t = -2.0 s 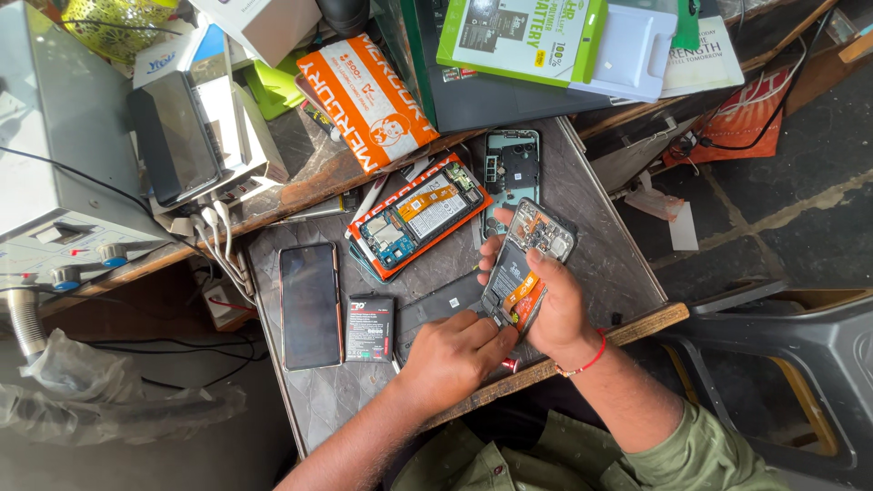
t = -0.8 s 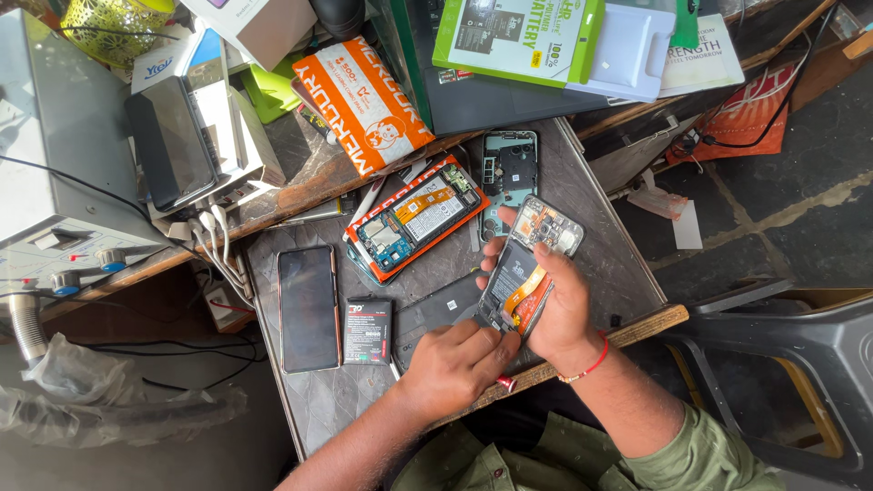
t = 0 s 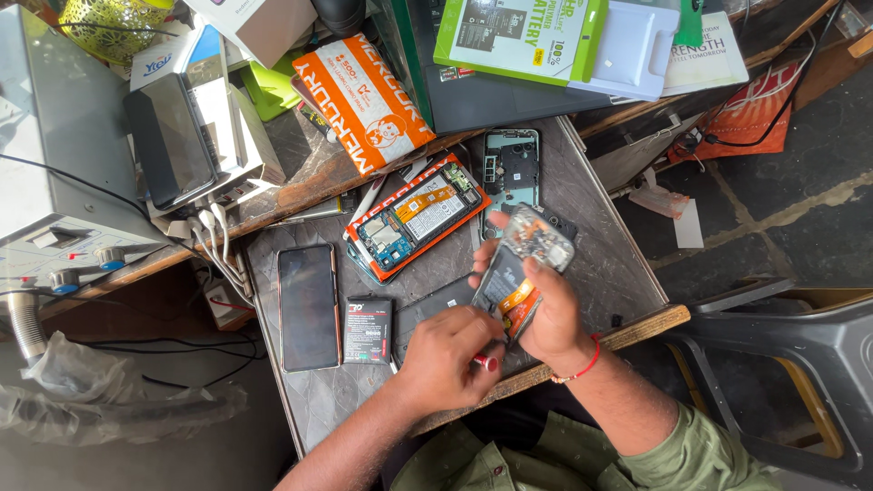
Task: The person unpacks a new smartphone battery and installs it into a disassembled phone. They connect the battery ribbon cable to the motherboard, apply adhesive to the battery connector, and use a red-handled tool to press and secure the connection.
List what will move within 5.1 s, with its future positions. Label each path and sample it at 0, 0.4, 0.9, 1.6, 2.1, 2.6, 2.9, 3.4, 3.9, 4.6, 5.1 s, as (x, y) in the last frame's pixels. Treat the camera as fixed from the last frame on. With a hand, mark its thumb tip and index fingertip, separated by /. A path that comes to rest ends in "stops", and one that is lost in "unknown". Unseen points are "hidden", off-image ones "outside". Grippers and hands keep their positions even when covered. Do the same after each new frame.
opened smartphone with black battery and orange ribbon cable: (518, 277) (543, 283) (544, 283) (538, 278) (512, 285) (531, 275) (548, 273) (551, 274) (524, 292) (519, 294) (517, 298)
red-handled precision screwdriver: (483, 360) (491, 363) (497, 348) (493, 372) (493, 373) (485, 374) (487, 379) (473, 364) (466, 360) (470, 349) (463, 331)
left hand: (498, 352)/(498, 333) (500, 346)/(496, 319) (485, 339)/(491, 308) (491, 359)/(507, 345) (495, 381)/(500, 356) (482, 360)/(495, 346) (485, 360)/(496, 345) (463, 357)/(482, 333) (472, 356)/(494, 331) (485, 349)/(488, 332) (483, 333)/(486, 324)
right hand: (532, 261)/(494, 218) (552, 291)/(541, 222) (568, 279)/(545, 223) (565, 267)/(529, 218) (527, 274)/(486, 231) (558, 254)/(515, 215) (584, 250)/(533, 211) (603, 233)/(537, 214) (559, 238)/(495, 242) (552, 238)/(488, 246) (551, 241)/(486, 250)

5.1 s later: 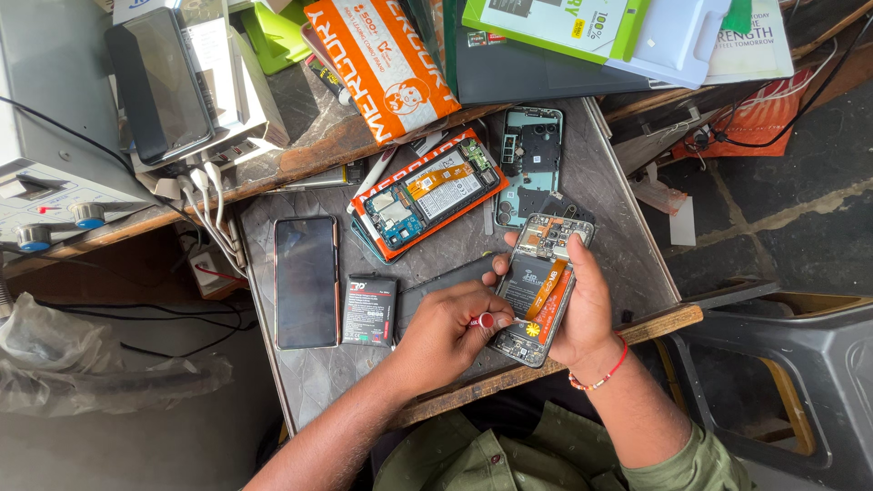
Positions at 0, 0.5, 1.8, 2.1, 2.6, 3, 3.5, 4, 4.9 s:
opened smartphone with black battery and orange ribbon cable: (540, 291) (541, 293) (536, 299) (536, 300) (538, 297) (567, 276) (526, 290) (461, 315) (457, 283)
red-handled precision screwdriver: (482, 322) (481, 323) (468, 317) (472, 328) (473, 327) (459, 304) (407, 273) (375, 254) (414, 328)
left hand: (503, 326)/(508, 316) (500, 326)/(508, 319) (506, 318)/(506, 323) (507, 325)/(505, 325) (507, 326)/(506, 321) (493, 303)/(487, 309) (441, 260)/(455, 268) (411, 242)/(430, 250) (449, 293)/(446, 283)
right hand: (582, 234)/(510, 237) (580, 233)/(509, 244) (582, 236)/(504, 248) (576, 238)/(502, 248) (577, 237)/(505, 246) (637, 241)/(565, 215) (592, 343)/(519, 238) (452, 322)/(444, 204) (459, 269)/(451, 260)

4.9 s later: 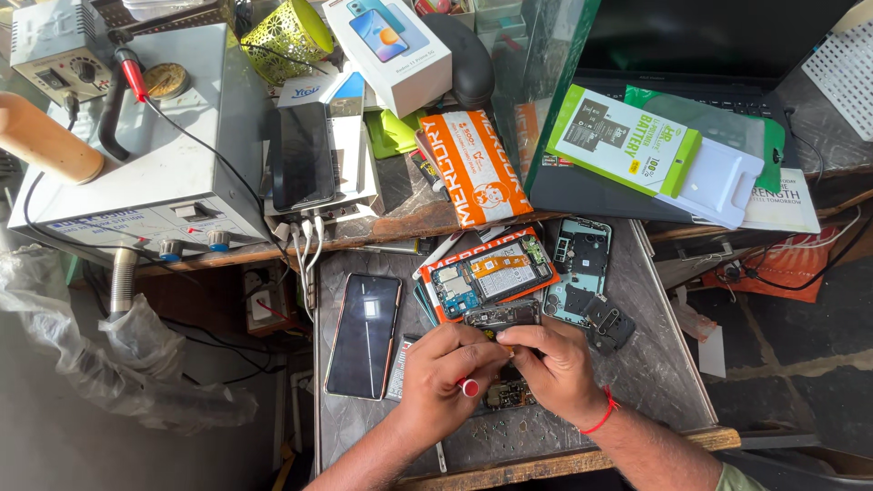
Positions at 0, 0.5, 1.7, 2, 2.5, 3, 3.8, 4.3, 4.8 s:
red-handled precision screwdriver: (467, 386) (462, 392) (472, 416) (469, 403) (470, 389) (483, 399) (501, 406) (466, 378) (409, 328)
left hand: (500, 362)/(502, 351) (504, 365)/(502, 353) (500, 385)/(508, 366) (502, 365)/(500, 356) (499, 356)/(496, 340) (500, 368)/(498, 348) (503, 378)/(511, 352) (488, 343)/(478, 341) (445, 311)/(444, 302)
right hand: (507, 344)/(504, 334) (511, 347)/(510, 337) (512, 362)/(517, 352) (512, 356)/(516, 347) (508, 354)/(513, 344) (513, 351)/(509, 346) (517, 337)/(512, 341) (520, 329)/(511, 333) (523, 328)/(511, 335)

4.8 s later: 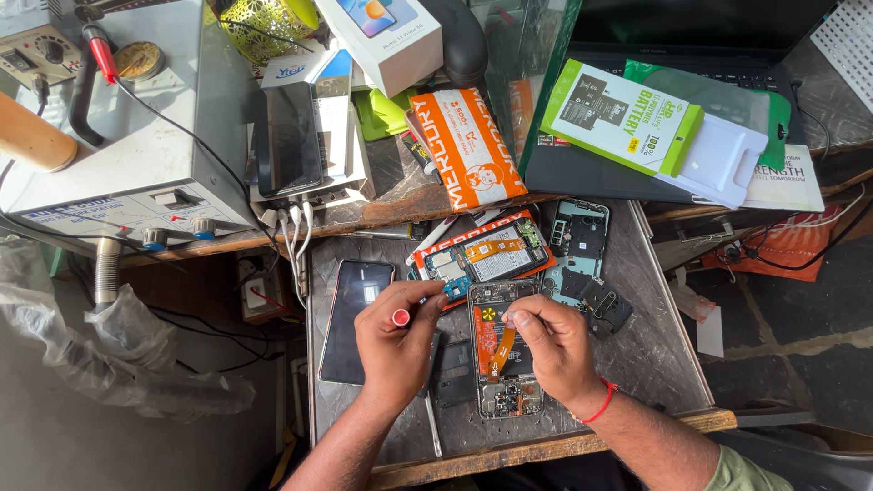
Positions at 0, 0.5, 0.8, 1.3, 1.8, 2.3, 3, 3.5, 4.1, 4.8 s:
red-handled precision screwdriver: (401, 318) (377, 307) (376, 309) (373, 308) (378, 309) (379, 304) (379, 307) (379, 306) (401, 308) (467, 370)
left hand: (439, 299)/(437, 291) (401, 283)/(412, 298) (410, 286)/(407, 289) (408, 284)/(408, 290) (415, 288)/(412, 284) (414, 285)/(407, 300) (418, 290)/(414, 291) (409, 283)/(407, 281) (426, 293)/(417, 275) (476, 357)/(501, 330)
right hand: (520, 315)/(507, 322) (510, 323)/(506, 317) (504, 329)/(506, 318) (502, 322)/(507, 311) (505, 323)/(510, 283) (502, 335)/(542, 272) (507, 338)/(549, 280) (511, 326)/(552, 261) (508, 324)/(544, 256) (500, 327)/(532, 257)

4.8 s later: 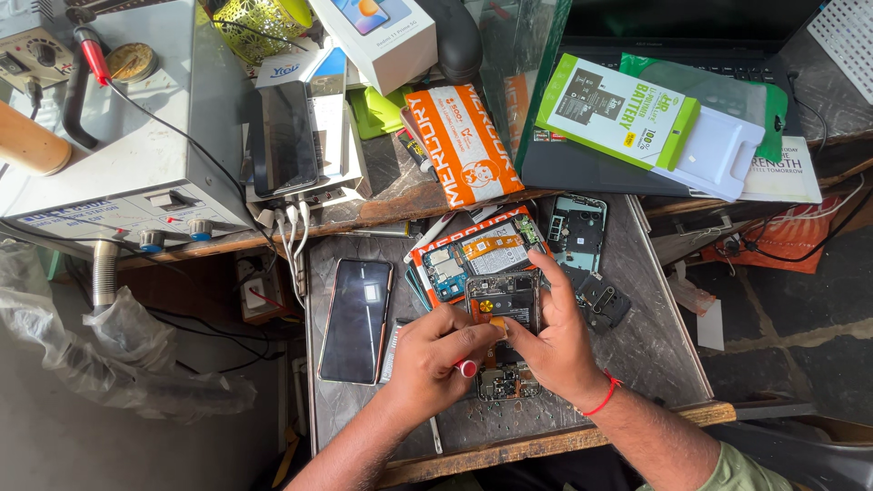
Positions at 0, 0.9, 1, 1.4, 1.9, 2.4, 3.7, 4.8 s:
red-handled precision screwdriver: (465, 367) (466, 356) (465, 357) (454, 357) (470, 379) (483, 403) (456, 369) (468, 363)
left hand: (474, 353)/(498, 327) (493, 346)/(500, 314) (493, 346)/(501, 316) (492, 349)/(495, 331) (495, 361)/(506, 339) (496, 383)/(519, 349) (470, 356)/(462, 351) (480, 357)/(475, 349)
right hand: (498, 324)/(530, 253) (499, 311)/(523, 246) (501, 313)/(524, 246) (502, 328)/(523, 279) (502, 337)/(502, 328) (509, 337)/(512, 334) (502, 336)/(502, 325) (505, 336)/(504, 326)

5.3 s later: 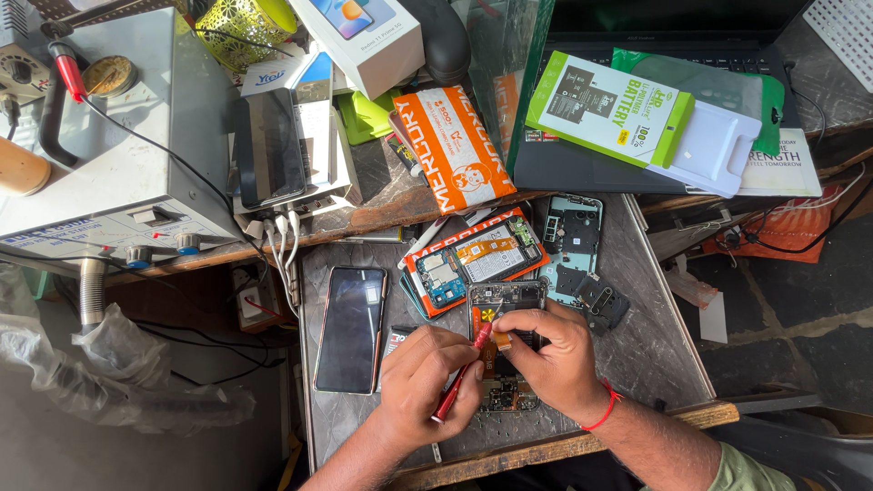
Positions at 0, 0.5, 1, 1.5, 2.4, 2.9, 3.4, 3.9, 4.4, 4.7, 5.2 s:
opened smartphone with black battery and orange ribbon cable: (507, 346) (507, 345) (505, 342) (492, 355) (481, 350) (496, 341) (500, 342) (494, 344) (489, 328) (463, 311) (459, 306)
red-handled precision screwdriver: (464, 370) (464, 370) (434, 354) (432, 331) (433, 322) (443, 331) (421, 316) (424, 312) (443, 330) (419, 384) (404, 299)
left hand: (478, 362)/(471, 352) (476, 363)/(470, 355) (447, 349)/(440, 331) (477, 340)/(471, 311) (471, 338)/(472, 313) (476, 347)/(482, 340) (459, 319)/(454, 315) (472, 323)/(464, 315) (478, 329)/(477, 312) (444, 309)/(448, 294) (442, 303)/(445, 286)
right hand: (503, 336)/(498, 324) (501, 337)/(497, 324) (498, 329)/(512, 324) (487, 336)/(509, 283) (492, 319)/(500, 253) (497, 307)/(506, 256) (499, 308)/(508, 257) (515, 287)/(496, 262) (588, 270)/(495, 254) (635, 268)/(521, 236) (646, 345)/(573, 272)

